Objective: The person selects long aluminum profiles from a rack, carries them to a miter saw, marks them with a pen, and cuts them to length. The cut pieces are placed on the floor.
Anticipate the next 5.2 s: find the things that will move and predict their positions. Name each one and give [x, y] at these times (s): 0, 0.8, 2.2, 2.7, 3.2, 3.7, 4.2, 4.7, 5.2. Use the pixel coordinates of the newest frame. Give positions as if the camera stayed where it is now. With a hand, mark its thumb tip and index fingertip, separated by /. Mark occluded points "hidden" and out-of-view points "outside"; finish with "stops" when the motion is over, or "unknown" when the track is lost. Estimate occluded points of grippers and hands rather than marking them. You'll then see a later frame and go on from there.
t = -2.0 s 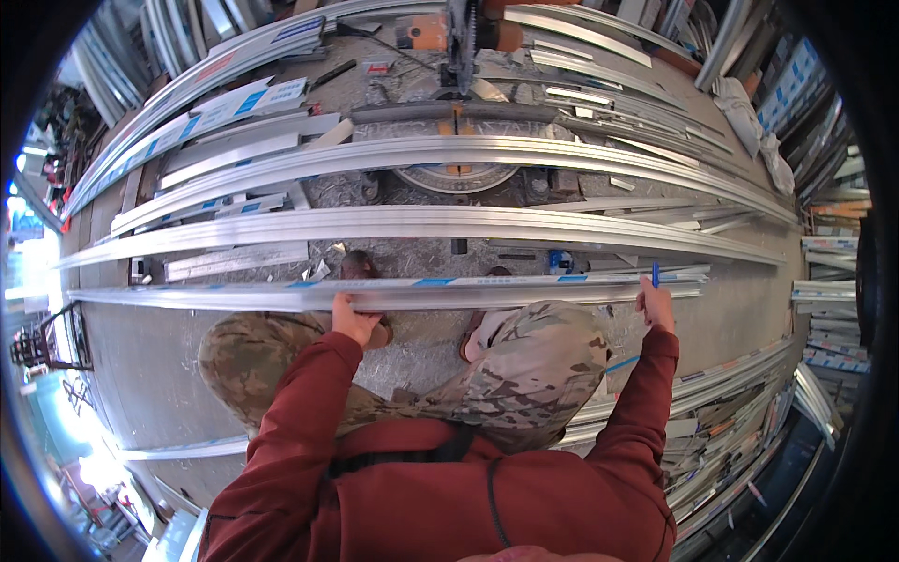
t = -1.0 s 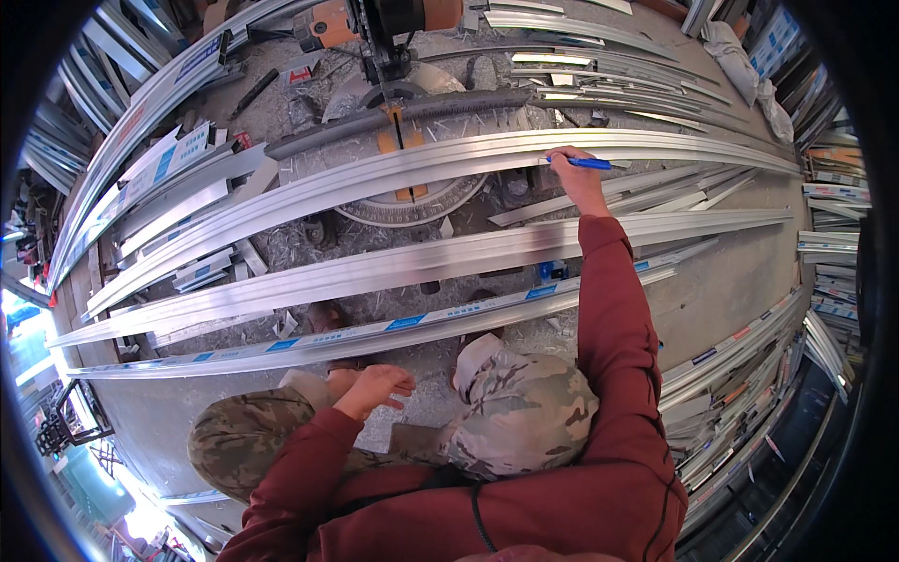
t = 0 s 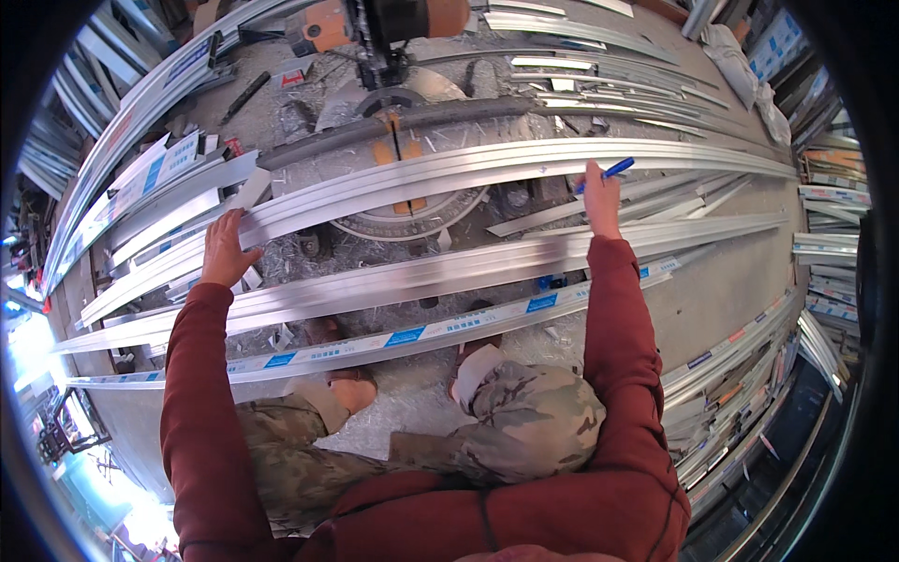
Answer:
blue pen: [608, 173] [613, 141] [564, 322] stops
long ribbed silver aluminum profile: [503, 160] [515, 134] [527, 127] [528, 126] [527, 124] [525, 129] [539, 129] [538, 131] [511, 133]
orange and gray miter saw: [377, 34] [377, 34] [377, 34] [377, 34] [377, 34] [406, 18] [431, 62] [437, 73] [433, 79]
left hand: [255, 252]/[239, 209] [237, 227]/[228, 187] [271, 203]/[258, 166] [275, 203]/[259, 167] [278, 202]/[264, 166] [289, 199]/[270, 168] stops
right hand: [589, 164]/[578, 178] [586, 138]/[577, 144] [630, 270]/[629, 268] [630, 256]/[628, 253] [640, 242]/[638, 238] outside [460, 74]/[533, 83] [466, 106]/[499, 72] [458, 129]/[508, 113]

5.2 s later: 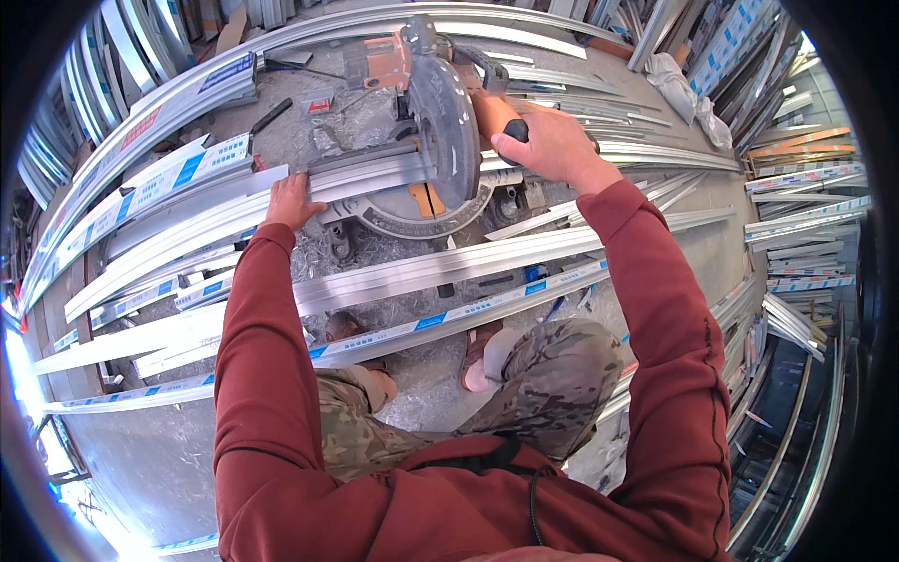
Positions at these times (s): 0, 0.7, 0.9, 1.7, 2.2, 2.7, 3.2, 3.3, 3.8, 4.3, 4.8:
long ribbed silver aluminum profile: [499, 160] [603, 154] [602, 154] [605, 153] [596, 152] [593, 152] [566, 153] [571, 154] [550, 148] [552, 174] [730, 451]
shorter ribbed silver aluminum profile: hidden hidden hidden hidden hidden hidden hidden hidden [256, 204] [160, 215] [160, 215]
orange and gray miter saw: [444, 115] [443, 124] [442, 125] [442, 125] [441, 130] [442, 133] [442, 136] [444, 127] [440, 63] stops
left hand: [321, 205]/[305, 175] [321, 206]/[305, 174] [320, 206]/[304, 174] [320, 207]/[305, 175] [319, 208]/[304, 175] [321, 208]/[304, 176] [322, 208]/[304, 178] [323, 207]/[305, 177] [293, 219]/[281, 179] [264, 255]/[254, 242] [533, 448]/[518, 372]
right hand: [498, 141]/[521, 135] [494, 160]/[526, 165] [493, 161]/[525, 166] [493, 168]/[522, 170] [490, 187]/[519, 180] [490, 196]/[519, 191] [487, 211]/[513, 197] [494, 195]/[518, 182] [571, 153]/[569, 160] [575, 166]/[571, 171] [687, 269]/[663, 257]

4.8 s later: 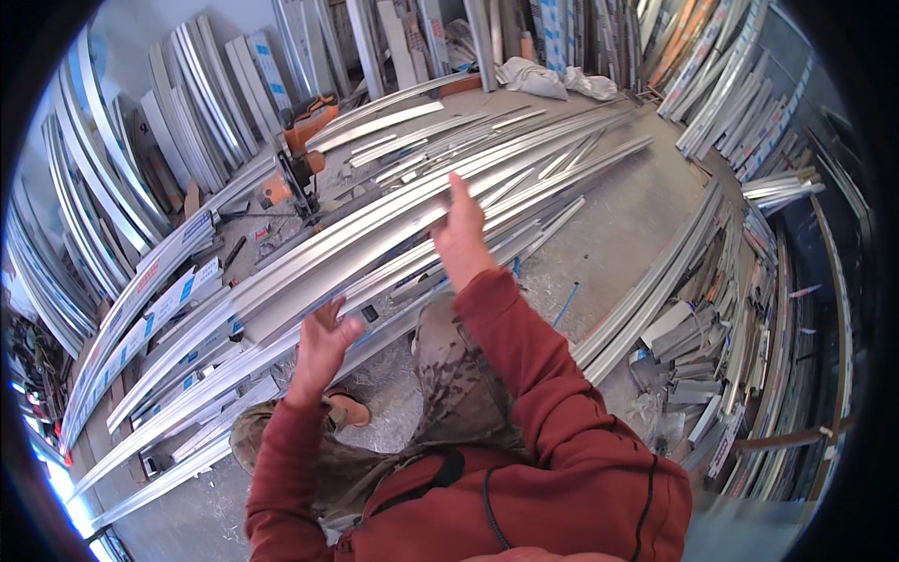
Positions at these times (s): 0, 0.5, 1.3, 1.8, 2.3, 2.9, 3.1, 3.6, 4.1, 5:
long ribbed silver aluminum profile: [421, 208] [297, 372] outside outside outside outside [168, 491] stops
shorter ribbed silver aluminum profile: [176, 351] [176, 351] [176, 351] [176, 351] [176, 351] [176, 351] [176, 351] [176, 351] [224, 328] [164, 444]
left hand: [348, 327]/[321, 282] [150, 554]/[118, 494] outside outside outside [386, 554]/[389, 551] [340, 550]/[339, 554] [225, 341]/[227, 342] [232, 313]/[233, 321] [165, 422]/[172, 426]
right hand: [452, 175]/[446, 185] [527, 171]/[494, 150] [312, 297]/[219, 259] [239, 418]/[177, 274] outside [287, 441]/[274, 438] [344, 362]/[334, 359] [445, 240]/[443, 260] [457, 241]/[460, 258] [245, 359]/[202, 328]

